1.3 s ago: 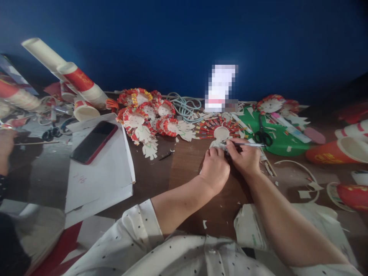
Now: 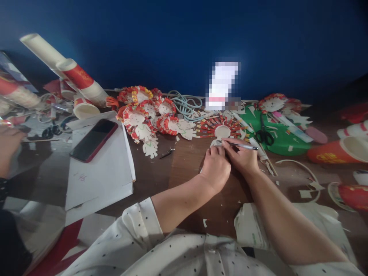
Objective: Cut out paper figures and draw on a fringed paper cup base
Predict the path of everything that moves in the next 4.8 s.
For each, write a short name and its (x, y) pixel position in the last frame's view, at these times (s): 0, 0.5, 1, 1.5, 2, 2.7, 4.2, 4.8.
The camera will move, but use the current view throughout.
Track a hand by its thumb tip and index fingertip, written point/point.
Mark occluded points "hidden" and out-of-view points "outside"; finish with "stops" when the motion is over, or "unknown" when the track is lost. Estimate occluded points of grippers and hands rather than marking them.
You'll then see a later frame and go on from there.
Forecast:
black and silver pen: (242, 146) (242, 146) (242, 146) (242, 146) (243, 145) (245, 144) (247, 154) (249, 148)
right hand: (224, 141)/(221, 140) (224, 141)/(221, 141) (224, 142)/(221, 141) (225, 142)/(222, 141) (225, 142)/(222, 142) (226, 142)/(223, 142) (233, 138)/(224, 138) (230, 140)/(225, 139)

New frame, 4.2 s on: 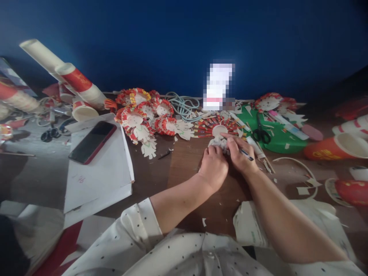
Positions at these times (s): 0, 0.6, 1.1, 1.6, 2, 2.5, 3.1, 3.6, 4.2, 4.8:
black and silver pen: (244, 153) (246, 146) (233, 150) (249, 148) (253, 148) (252, 149) (245, 149) (250, 148) stops
left hand: (222, 159)/(220, 150) (221, 159)/(220, 149) (222, 159)/(221, 147) (223, 145)/(221, 141) (216, 138)/(216, 138) (220, 136)/(220, 138) stops
right hand: (230, 137)/(222, 137) (227, 139)/(222, 139) (225, 145)/(224, 138) (231, 138)/(234, 133) (233, 135)/(234, 133) (234, 136)/(234, 132) (231, 136)/(231, 131) stops

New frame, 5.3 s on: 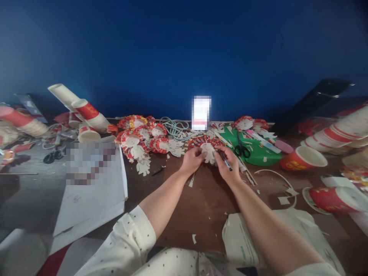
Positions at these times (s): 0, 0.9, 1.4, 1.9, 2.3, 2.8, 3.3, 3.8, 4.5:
black and silver pen: (227, 163) (234, 159) (237, 155) (229, 152) (218, 147) (218, 147) (218, 147) (218, 147) hidden
small white glue bottle: hidden hidden hidden hidden (238, 161) (235, 159) (242, 148) (229, 158) (229, 158)
left hand: (206, 153)/(205, 154) (204, 150)/(204, 152) (201, 148)/(200, 151) (196, 146)/(197, 149) (196, 147)/(196, 148) (197, 147)/(198, 150) (197, 147)/(197, 150) (198, 148)/(198, 150) (198, 156)/(196, 151)
right hand: (215, 152)/(215, 148) (227, 149)/(227, 141) (232, 148)/(231, 140) (229, 154)/(225, 142) (264, 145)/(265, 138) (234, 163)/(240, 162) (240, 149)/(241, 151) (238, 146)/(239, 150) (231, 136)/(230, 132)

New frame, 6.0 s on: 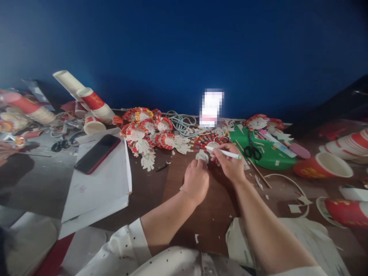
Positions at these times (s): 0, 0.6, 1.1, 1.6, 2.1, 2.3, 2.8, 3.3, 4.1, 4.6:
white marker with green end: (228, 153) (220, 156) (216, 153) stops
right hand: (216, 148)/(219, 149) (208, 153)/(208, 152) (205, 153)/(205, 152) stops

